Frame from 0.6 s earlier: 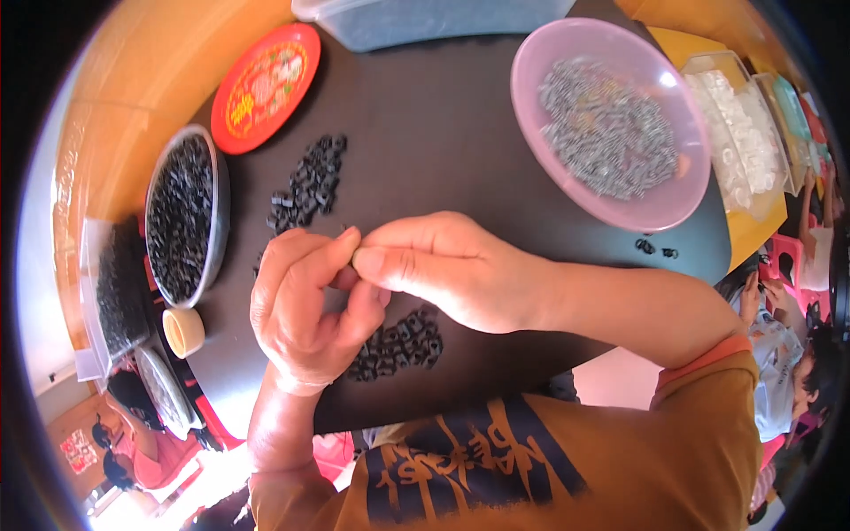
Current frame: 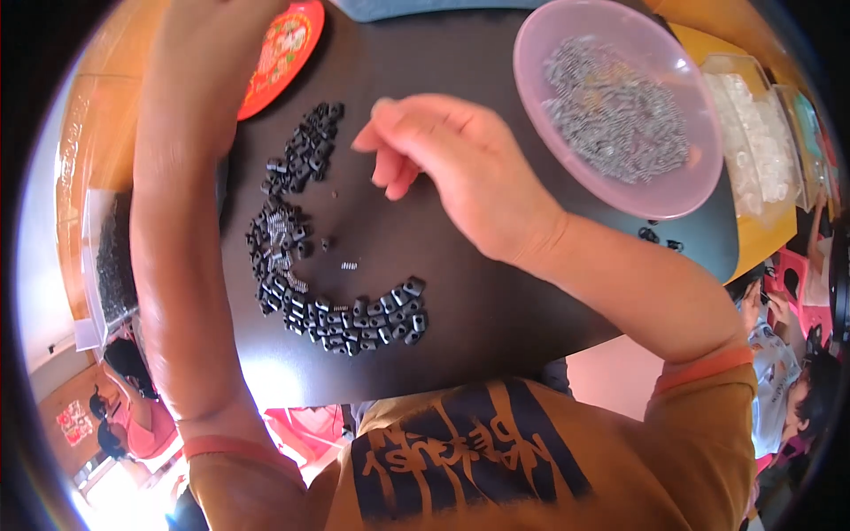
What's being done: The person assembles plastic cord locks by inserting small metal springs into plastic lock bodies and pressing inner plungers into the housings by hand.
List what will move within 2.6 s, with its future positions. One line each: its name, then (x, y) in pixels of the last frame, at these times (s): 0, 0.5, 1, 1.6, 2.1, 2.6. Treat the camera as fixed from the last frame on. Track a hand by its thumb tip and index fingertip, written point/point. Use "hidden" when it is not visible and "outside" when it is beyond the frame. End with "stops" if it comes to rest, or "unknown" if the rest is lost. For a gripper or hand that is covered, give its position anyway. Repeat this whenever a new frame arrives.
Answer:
black plastic lock body: hidden (331, 160) (333, 164) (341, 166) (350, 202) (363, 197)
left hand: outside (318, 184)/(316, 162) (321, 195)/(319, 167) (315, 180)/(322, 154) (314, 277)/(323, 257) (345, 266)/(347, 254)
right hand: (385, 113)/(362, 159) (389, 137)/(366, 171) (375, 157)/(377, 185) (372, 206)/(352, 160) (361, 221)/(363, 201) (374, 219)/(375, 197)

